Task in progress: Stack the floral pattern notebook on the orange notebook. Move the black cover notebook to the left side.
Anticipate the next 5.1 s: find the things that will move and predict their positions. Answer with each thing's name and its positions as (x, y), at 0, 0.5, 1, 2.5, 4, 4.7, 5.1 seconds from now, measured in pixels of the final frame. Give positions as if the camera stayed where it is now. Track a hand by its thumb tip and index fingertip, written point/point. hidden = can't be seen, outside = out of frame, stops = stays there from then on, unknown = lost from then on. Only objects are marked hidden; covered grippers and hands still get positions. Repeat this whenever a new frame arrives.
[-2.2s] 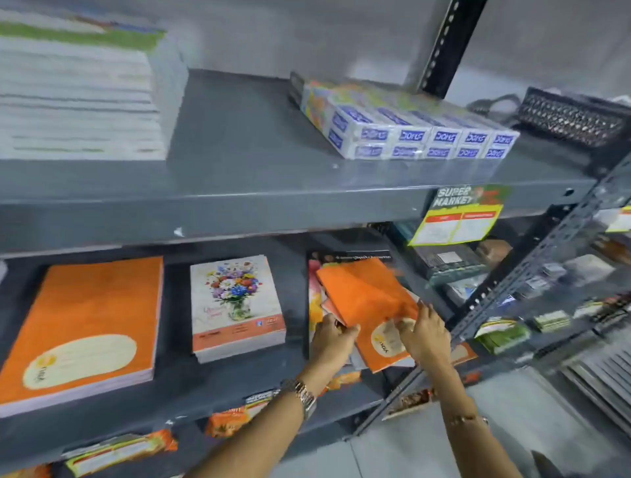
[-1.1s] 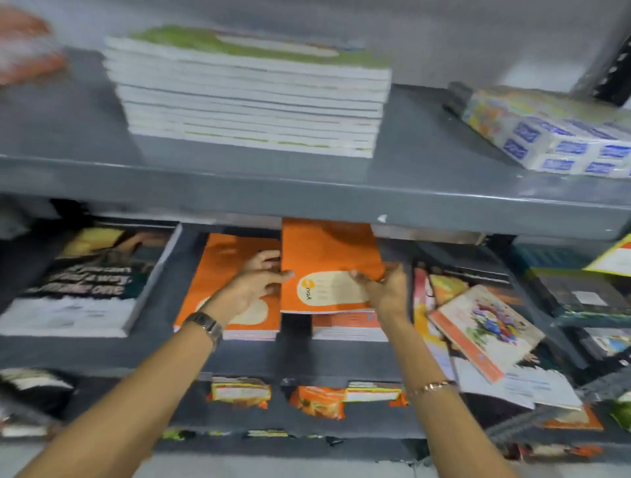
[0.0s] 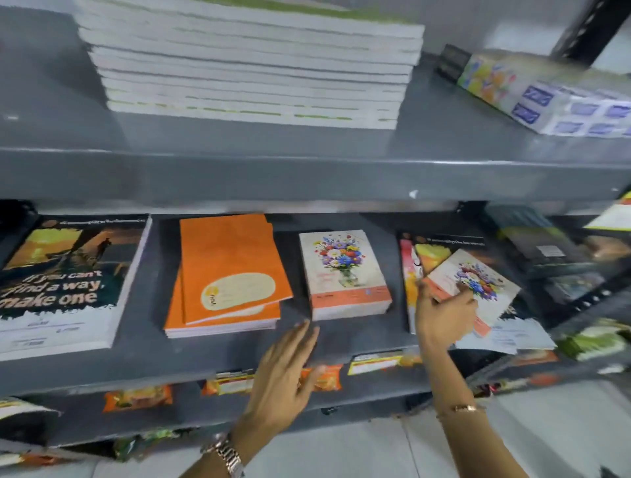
floral pattern notebook: (473, 288) (477, 290) (480, 293) (347, 266) stops
black cover notebook: (488, 320) (488, 320) (488, 320) (471, 294) (261, 239) (115, 277) (83, 275)
left hand: (322, 367)/(315, 331) (336, 354)/(309, 343) (334, 355)/(310, 344) (419, 346)/(413, 325) (200, 278)/(187, 247) (4, 323)/outside (134, 277)/(134, 258)

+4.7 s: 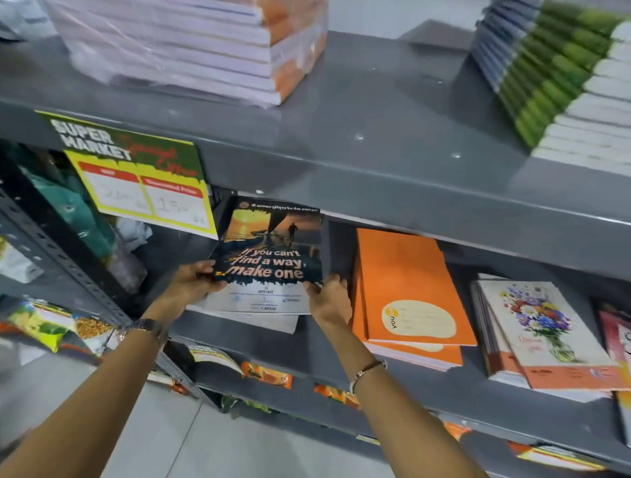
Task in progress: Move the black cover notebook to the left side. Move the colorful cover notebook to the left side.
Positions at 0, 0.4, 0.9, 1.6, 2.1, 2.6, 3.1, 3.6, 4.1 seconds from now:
black cover notebook: (268, 258) (244, 250) (244, 250) (244, 250) (244, 250) (244, 250) (244, 250) (217, 262) hidden
colorful lettered notebook: (620, 355) (620, 355) outside outside outside (368, 240) (275, 254) (270, 257) (266, 259)
left hand: (223, 286)/(220, 264) (344, 283)/(341, 262) outside outside outside (322, 293)/(333, 270) (222, 302)/(224, 282) (193, 277)/(202, 274) (190, 271)/(198, 272)
right hand: (309, 278)/(328, 280) (397, 306)/(393, 294) outside outside outside (424, 278)/(440, 279) (310, 285)/(321, 292) (317, 285)/(318, 277) (302, 295)/(318, 285)

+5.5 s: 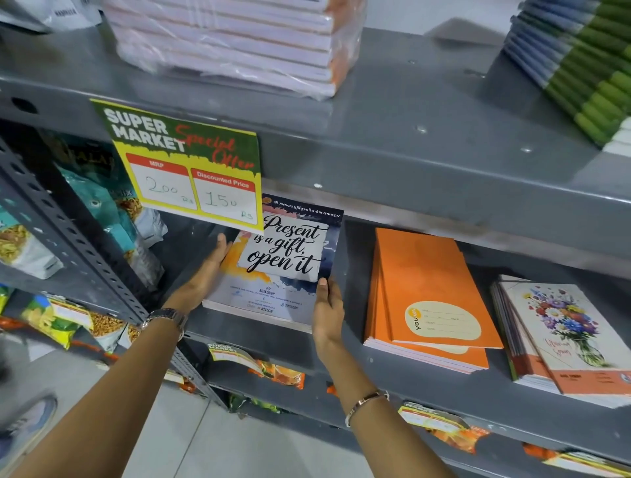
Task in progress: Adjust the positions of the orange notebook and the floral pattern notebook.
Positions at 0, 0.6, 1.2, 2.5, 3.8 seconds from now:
orange notebook: (432, 285) (432, 285) (427, 289) (421, 292) (421, 292)
floral pattern notebook: (567, 333) (567, 333) (567, 333) (574, 336) (553, 329)
left hand: (228, 231)/(253, 238) (367, 244)/(362, 237) (406, 257)/(389, 255) (536, 302)/(529, 296) (533, 305)/(505, 293)
right hand: (323, 280)/(328, 274) (464, 277)/(474, 267) (491, 316)/(479, 313) outside outside/(626, 349)

